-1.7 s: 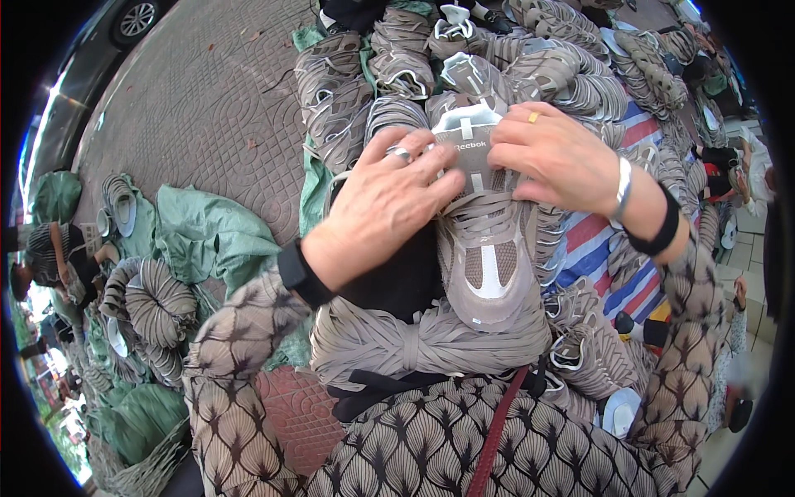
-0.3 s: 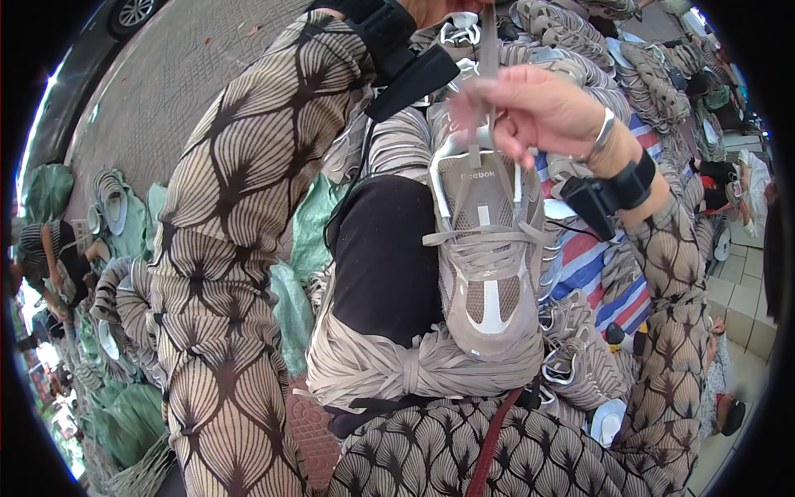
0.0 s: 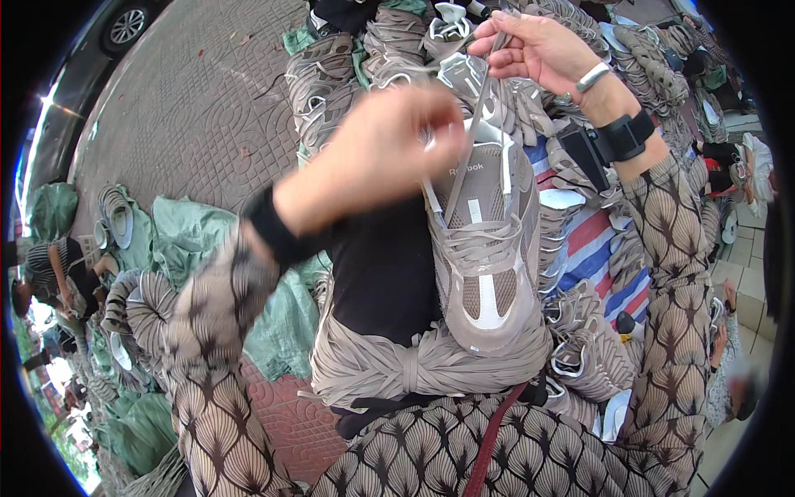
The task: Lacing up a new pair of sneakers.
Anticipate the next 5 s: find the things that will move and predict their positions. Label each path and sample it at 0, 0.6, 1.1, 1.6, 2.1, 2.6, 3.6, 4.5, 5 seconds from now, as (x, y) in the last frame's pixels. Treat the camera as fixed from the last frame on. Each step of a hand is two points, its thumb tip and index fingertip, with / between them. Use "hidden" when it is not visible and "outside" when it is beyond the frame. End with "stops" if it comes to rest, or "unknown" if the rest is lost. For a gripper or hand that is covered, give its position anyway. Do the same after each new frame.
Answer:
flat grey shoelace: (477, 231) (480, 225) (473, 232) (476, 233) (490, 230) (495, 232) (484, 236) (472, 237) (470, 245)
left hand: (462, 144)/(451, 133) (442, 228)/(433, 225) (427, 242)/(424, 233) (424, 221)/(427, 215) (491, 221)/(488, 206) (482, 258)/(502, 224) (484, 136)/(488, 157) (374, 192)/(378, 215) (431, 134)/(405, 74)
right hand: (498, 16)/(477, 35) (504, 17)/(480, 35) (516, 15)/(484, 39) (521, 4)/(507, 28) (514, 7)/(489, 22) (520, 15)/(496, 30) outside (534, 159)/(544, 191) (395, 214)/(433, 214)

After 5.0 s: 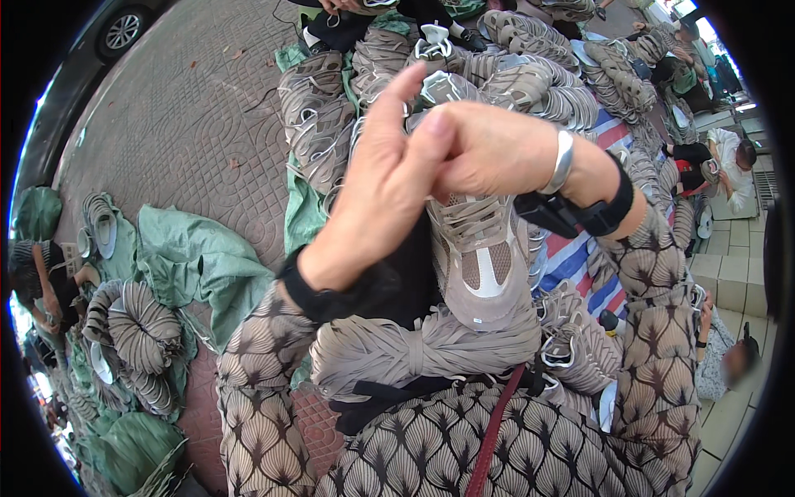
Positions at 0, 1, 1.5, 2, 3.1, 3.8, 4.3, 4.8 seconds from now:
left hand: (443, 116)/(414, 77) (441, 198)/(433, 195) (450, 198)/(439, 200) (424, 132)/(421, 122) (404, 206)/(374, 205) (452, 193)/(440, 187) (376, 196)/(380, 217) (356, 208)/(358, 226)
right hand: (408, 188)/(436, 194) (501, 203)/(473, 197) (487, 205)/(481, 178) (545, 181)/(537, 190) (514, 166)/(501, 161) (473, 197)/(474, 192) (543, 141)/(496, 143) (620, 210)/(600, 199)

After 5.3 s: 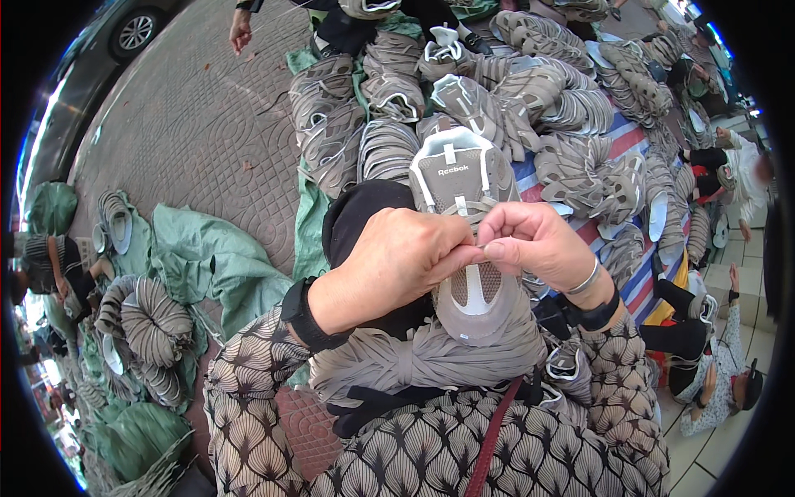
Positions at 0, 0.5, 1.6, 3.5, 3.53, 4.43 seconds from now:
grey Reebok sneaker upper: (467, 226) (467, 235) (470, 234) (470, 234) (470, 234) (482, 237)
left hand: (468, 259)/(454, 248) (443, 209)/(436, 199) (239, 230)/(234, 223) (435, 223)/(433, 225) (435, 222)/(432, 224) (430, 227)/(443, 210)
right hand: (490, 249)/(487, 253) (494, 199)/(497, 195) (534, 225)/(537, 219) (539, 203)/(541, 202) (537, 202)/(540, 202) (524, 216)/(517, 191)

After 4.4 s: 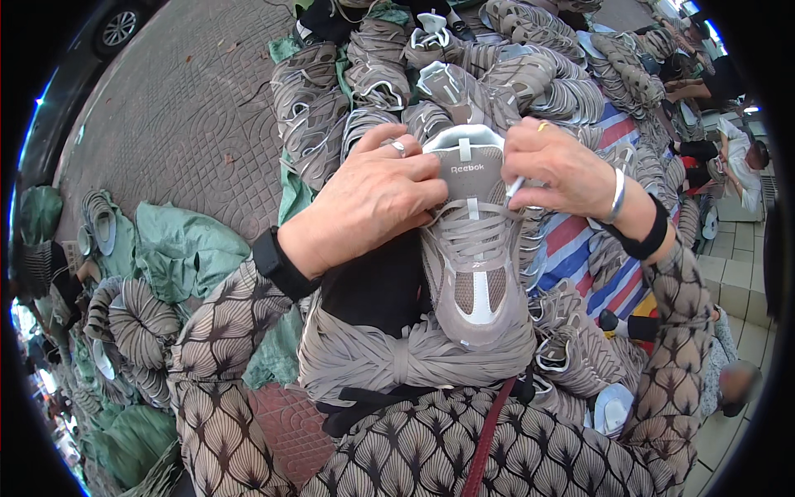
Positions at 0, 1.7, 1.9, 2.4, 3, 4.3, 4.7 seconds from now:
flat grey shoelace: (473, 225) (462, 212) (464, 212) (465, 211) (461, 212) (464, 205) (467, 207)
left hand: (418, 220)/(432, 203) (418, 233)/(400, 219) (413, 202)/(397, 204) (430, 228)/(415, 218) (405, 170)/(395, 139) (282, 9)/outside (150, 262)/(151, 246)
right hand: (517, 209)/(510, 182) (480, 50)/(459, 70) (484, 48)/(459, 67) (481, 39)/(453, 62) (458, 28)/(447, 55) (665, 81)/(674, 103) (687, 208)/(685, 205)

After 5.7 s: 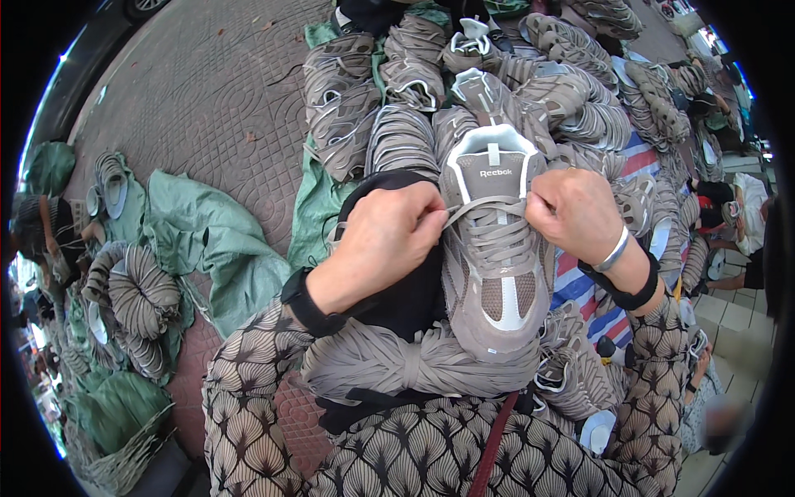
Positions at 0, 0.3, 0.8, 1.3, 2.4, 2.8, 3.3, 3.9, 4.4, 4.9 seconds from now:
left hand: (438, 215)/(432, 217) (452, 213)/(443, 212) (445, 213)/(461, 193) (476, 188)/(466, 193) (386, 64)/(404, 75) (463, 158)/(460, 166) (500, 199)/(498, 187) (504, 197)/(500, 188) (431, 122)/(426, 118) (350, 97)/(356, 103)
right hand: (536, 200)/(547, 207) (537, 199)/(549, 208) (541, 201)/(536, 177) (506, 174)/(513, 177) (651, 70)/(626, 51) (552, 202)/(519, 153) (543, 207)/(511, 164) (525, 195)/(507, 139) (560, 175)/(529, 146) (554, 179)/(530, 170)

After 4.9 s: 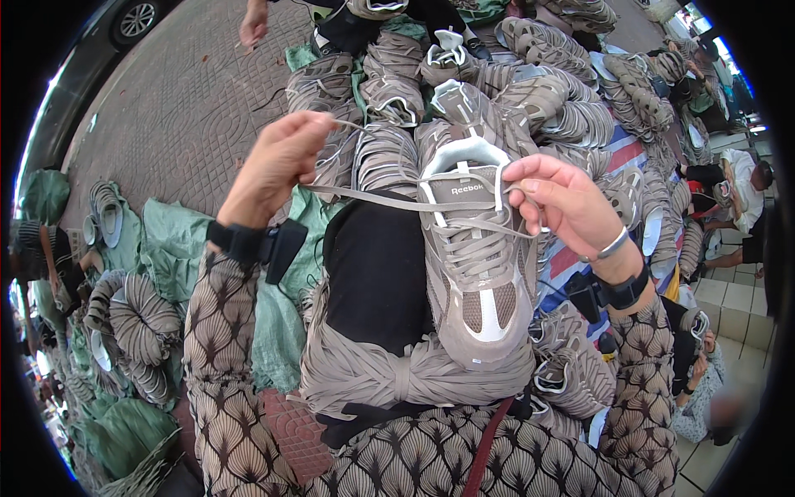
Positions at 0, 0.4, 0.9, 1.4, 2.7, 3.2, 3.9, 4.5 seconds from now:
flat grey shoelace: (473, 231) (459, 239) (468, 246) (467, 246) (470, 235) (473, 237) (470, 248) (469, 243)
left hand: (326, 122)/(333, 127) (220, 165)/(231, 156) (404, 209)/(402, 209) (415, 218)/(407, 217) (341, 74)/(336, 77) (415, 248)/(438, 221) (424, 266)/(418, 250) (417, 266)/(426, 243)
right hand: (530, 186)/(505, 179) (460, 217)/(447, 197) (493, 259)/(484, 250) (488, 255)/(482, 250) (467, 200)/(468, 207) (544, 205)/(513, 189) (506, 269)/(514, 241) (493, 227)/(494, 220)

